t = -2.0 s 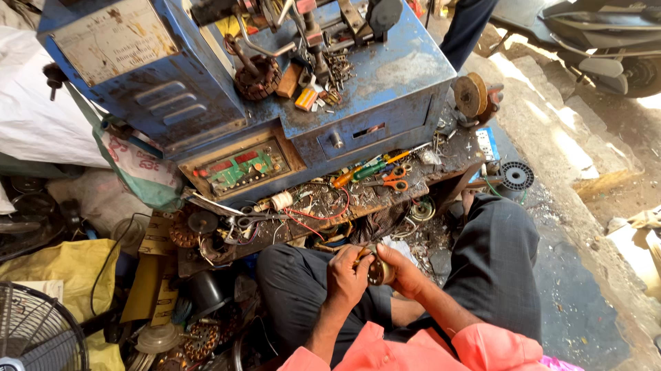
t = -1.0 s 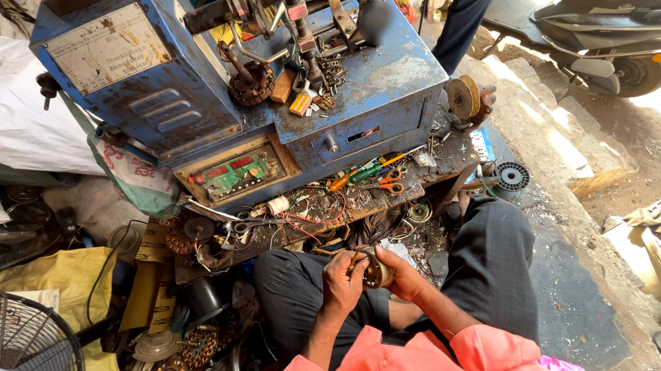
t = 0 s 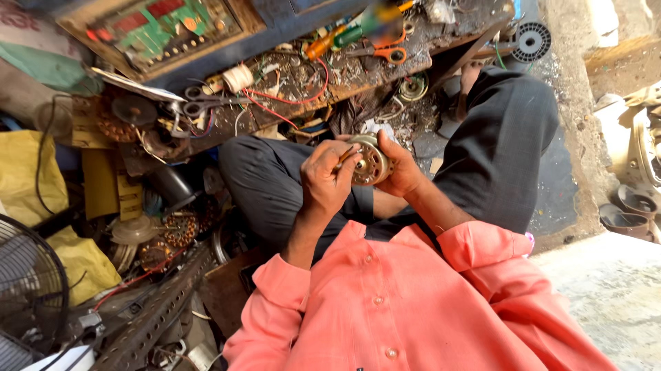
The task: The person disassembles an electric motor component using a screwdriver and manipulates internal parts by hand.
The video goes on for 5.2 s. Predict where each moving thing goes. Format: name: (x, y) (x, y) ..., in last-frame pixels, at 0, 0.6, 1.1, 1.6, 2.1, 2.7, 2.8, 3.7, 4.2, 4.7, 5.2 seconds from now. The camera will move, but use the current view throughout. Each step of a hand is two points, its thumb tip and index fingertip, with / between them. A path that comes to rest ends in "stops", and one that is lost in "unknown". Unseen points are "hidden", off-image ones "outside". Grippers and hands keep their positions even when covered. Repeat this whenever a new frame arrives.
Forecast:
small yellow screwdriver: (345, 160) (364, 163) (360, 162) (363, 155) (367, 148) hidden hidden (360, 147) (367, 150) (366, 148) (363, 153)
left hand: (357, 151)/(352, 145) (356, 161)/(362, 147) (358, 161)/(364, 148) (359, 157)/(360, 149) (373, 147)/(373, 135) (373, 145)/(371, 137) (374, 145)/(373, 136) (373, 147)/(370, 140) (366, 149)/(369, 138) stops
right hand: (385, 127)/(343, 137) (377, 136)/(343, 138) (381, 136)/(353, 148) (374, 139)/(353, 153) (386, 126)/(356, 146) stops

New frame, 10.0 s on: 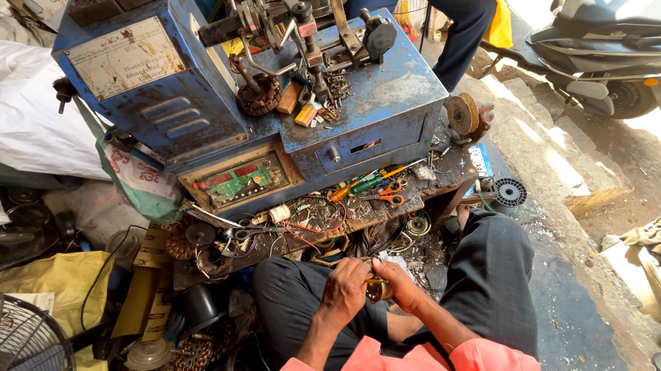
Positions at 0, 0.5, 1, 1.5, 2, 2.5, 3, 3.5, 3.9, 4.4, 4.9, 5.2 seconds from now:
small round metal motor: (379, 285) (379, 270) (379, 269) (378, 269) (377, 268) (379, 269) (379, 270) (379, 268) (379, 269) (379, 271) stops
small yellow screwdriver: (373, 281) (365, 293) (366, 292) (366, 292) (364, 290) (364, 291) (362, 293) (360, 290) (362, 289) (350, 277) stops
left hand: (367, 276)/(368, 268) (379, 290)/(373, 281) (379, 288)/(375, 280) (376, 286)/(372, 281) (378, 286)/(372, 279) (375, 286)/(373, 279) (375, 287)/(372, 280) (375, 286)/(369, 278) (375, 284)/(371, 277) (361, 272)/(355, 268) (361, 270)/(356, 268) (361, 273)/(354, 274)
right hand: (375, 257)/(362, 271) (390, 246)/(363, 250) (391, 246)/(365, 249) (390, 248)/(367, 250) (392, 247)/(368, 248) (392, 246)/(368, 248) (393, 247)/(367, 249) (393, 246)/(368, 248) (392, 246)/(368, 247) (392, 247)/(366, 249) (389, 249)/(361, 253) (389, 251)/(362, 255)

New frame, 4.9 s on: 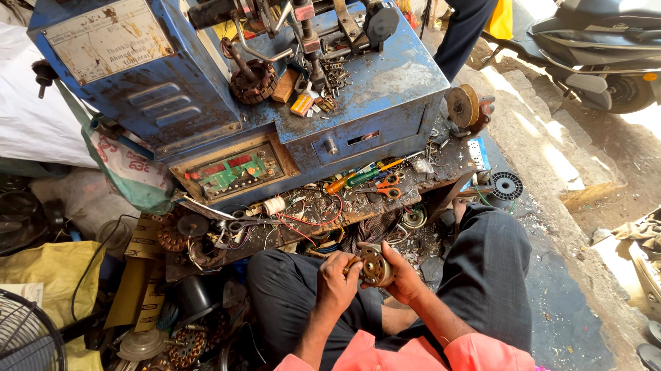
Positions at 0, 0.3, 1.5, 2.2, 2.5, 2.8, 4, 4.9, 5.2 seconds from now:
small yellow screwdriver: (347, 269) (346, 269) (357, 270) (353, 273) (339, 267) (353, 265) (364, 273) (360, 284) (356, 285)
left hand: (359, 263)/(354, 261) (358, 265)/(352, 266) (358, 270)/(356, 260) (361, 267)/(358, 261) (355, 265)/(352, 259) (360, 265)/(354, 263) (374, 272)/(369, 264) (364, 288)/(361, 275) (361, 286)/(358, 276)
right hand: (388, 242)/(359, 245) (388, 244)/(360, 247) (399, 239)/(361, 245) (398, 242)/(361, 246) (398, 240)/(361, 245) (396, 242)/(360, 246) (384, 257)/(362, 258) (390, 250)/(364, 249) (384, 265)/(363, 251)

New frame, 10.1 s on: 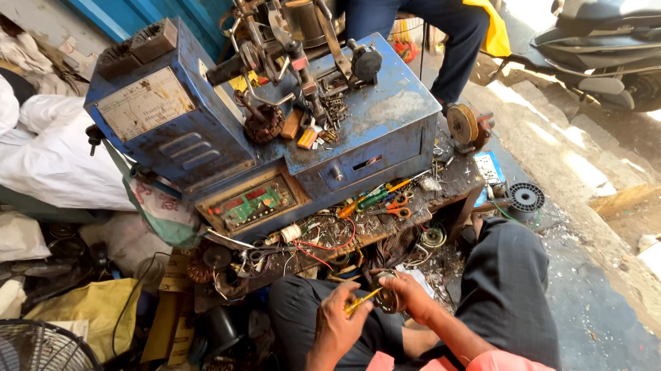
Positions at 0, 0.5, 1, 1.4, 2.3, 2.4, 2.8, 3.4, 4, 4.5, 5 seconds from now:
small yellow screwdriver: (360, 302) (359, 307) (360, 320) (371, 319) (361, 323) (362, 323) (362, 321) (371, 316) (370, 313) (370, 314) (357, 304)
left hand: (366, 305)/(354, 290) (360, 315)/(355, 307) (363, 324)/(358, 313) (376, 326)/(367, 307) (363, 323)/(359, 320) (364, 325)/(358, 321) (363, 322)/(357, 321) (365, 319)/(359, 310) (364, 313)/(360, 304) (363, 313)/(359, 303) (360, 309)/(354, 298)
right hand: (384, 280)/(373, 273) (386, 292)/(380, 292) (391, 268)/(367, 267) (387, 275)/(368, 272) (390, 271)/(368, 269) (389, 272)/(367, 270) (388, 273)/(367, 271) (386, 275)/(368, 272) (385, 274)/(369, 270) (392, 268)/(370, 272) (393, 267)/(366, 273)

